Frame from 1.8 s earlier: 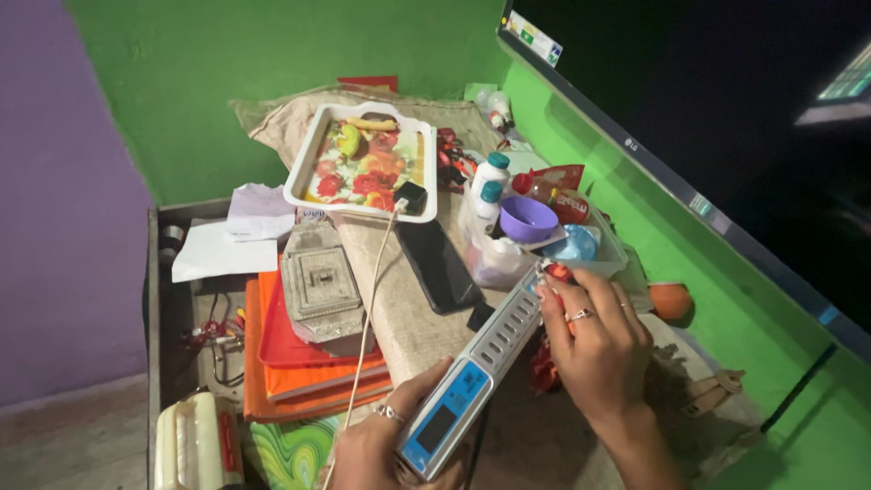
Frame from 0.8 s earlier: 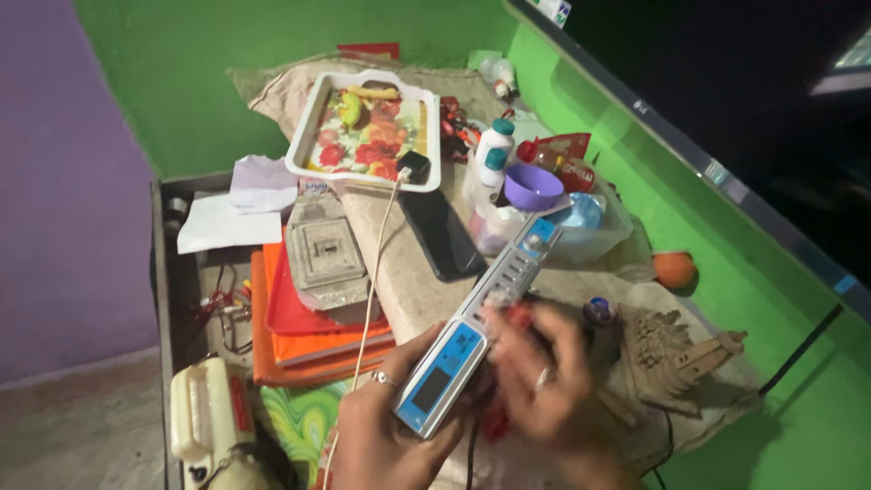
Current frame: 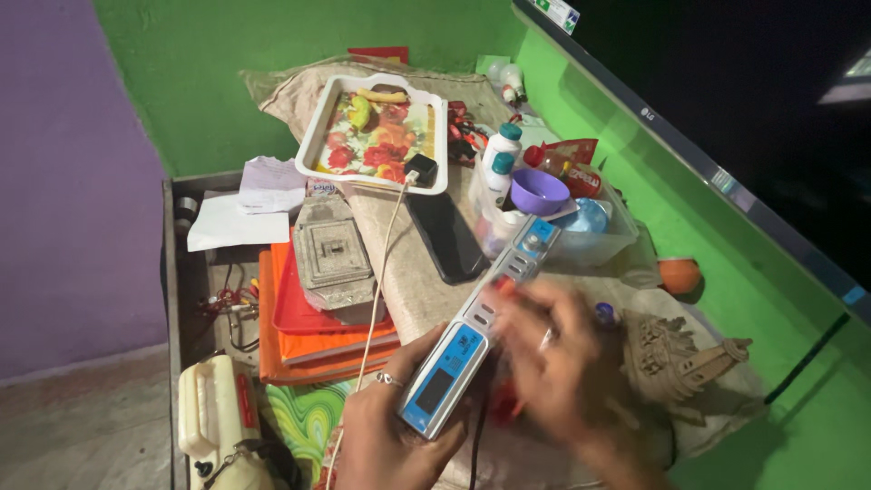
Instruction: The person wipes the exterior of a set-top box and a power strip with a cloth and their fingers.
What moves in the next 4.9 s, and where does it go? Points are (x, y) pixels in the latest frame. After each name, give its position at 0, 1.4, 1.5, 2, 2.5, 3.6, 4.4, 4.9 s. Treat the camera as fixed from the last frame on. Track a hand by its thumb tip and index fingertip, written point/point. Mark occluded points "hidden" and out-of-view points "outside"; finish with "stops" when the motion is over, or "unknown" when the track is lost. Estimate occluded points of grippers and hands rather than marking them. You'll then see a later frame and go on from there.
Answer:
black and silver set-top box: (480, 327) (410, 331) (417, 332) (423, 340) (407, 336) (384, 352) (415, 328) (442, 295)
red and black patterned cloth: (506, 361) (471, 323) (490, 290) (503, 286) (559, 350) (534, 308) (534, 268) (468, 206)
black smartphone: (446, 235) (446, 235) (446, 235) (446, 235) (446, 235) (446, 235) (451, 183) (387, 141)
left hand: (462, 406)/(441, 323) (358, 348)/(363, 318) (362, 352)/(366, 323) (355, 349)/(370, 322) (287, 300)/(321, 288) (314, 405)/(302, 370) (365, 371)/(345, 332) (437, 360)/(379, 289)
right hand: (505, 323)/(491, 292) (470, 302)/(454, 277) (489, 265)/(474, 237) (496, 235)/(512, 208) (614, 320)/(597, 308) (444, 263)/(493, 249) (512, 190)/(518, 210) (453, 152)/(451, 158)

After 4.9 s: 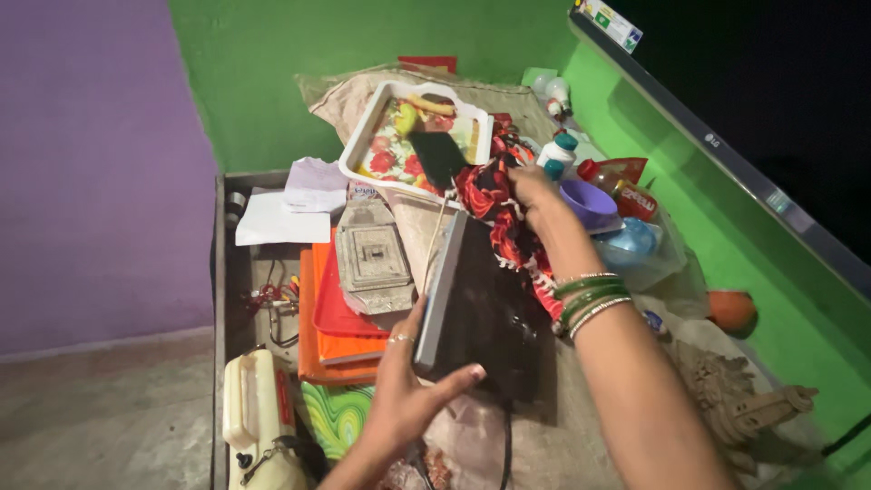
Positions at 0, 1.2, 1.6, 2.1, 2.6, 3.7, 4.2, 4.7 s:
black and silver set-top box: (483, 310) (482, 293) (489, 287) (492, 294) (491, 298) (498, 320) (521, 342) (521, 342)
red and black patterned cloth: (506, 225) (579, 352) (583, 358) (606, 352) (574, 433) (584, 435) outside (534, 454)
black power cord: (508, 446) (508, 446) (508, 446) (508, 446) (508, 446) (508, 446) (508, 446) (580, 350)
left hand: (477, 374)/(424, 299) (505, 393)/(499, 325) (487, 369)/(478, 318) (487, 378)/(480, 328) (526, 435)/(519, 405) (537, 364)/(553, 303) (534, 383)/(557, 340) (477, 463)/(479, 434)
right hand: (496, 172)/(493, 178) (546, 296)/(552, 302) (581, 306)/(554, 309) (615, 302)/(577, 304) (559, 348)/(525, 338) (616, 300)/(585, 289) (595, 328)/(567, 316) (581, 354)/(555, 338)

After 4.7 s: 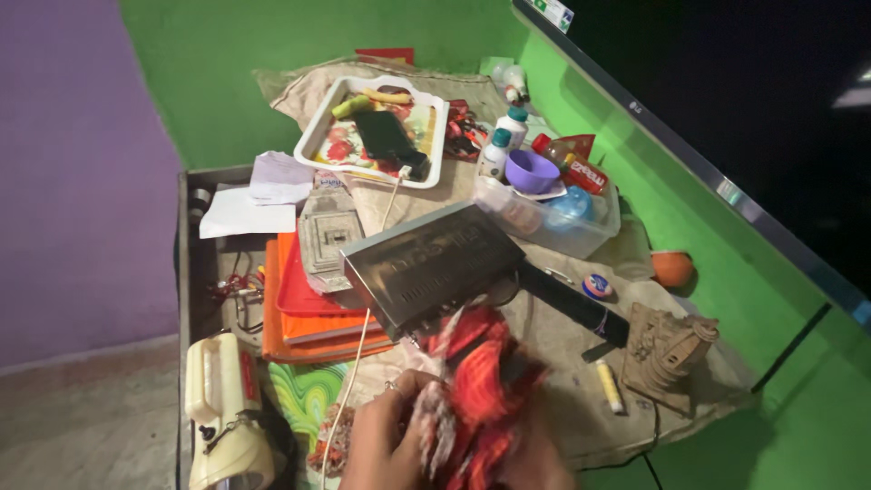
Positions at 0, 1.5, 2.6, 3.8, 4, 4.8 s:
red and black patterned cloth: (474, 388) (470, 318) (413, 456) (442, 396) (402, 456) (395, 440)
black power cord: (509, 293) (460, 362) (449, 367) (439, 352) (409, 366) (402, 351)
left hand: (424, 403)/(427, 380) (408, 388)/(412, 402) (418, 455)/(418, 457) (407, 445)/(409, 449) (401, 454)/(405, 447) (393, 446)/(397, 450)
right hand: (508, 294)/(490, 287) (509, 255)/(471, 261) (433, 393)/(425, 392) (469, 322)/(458, 326) (417, 384)/(407, 381) (414, 381)/(416, 384)

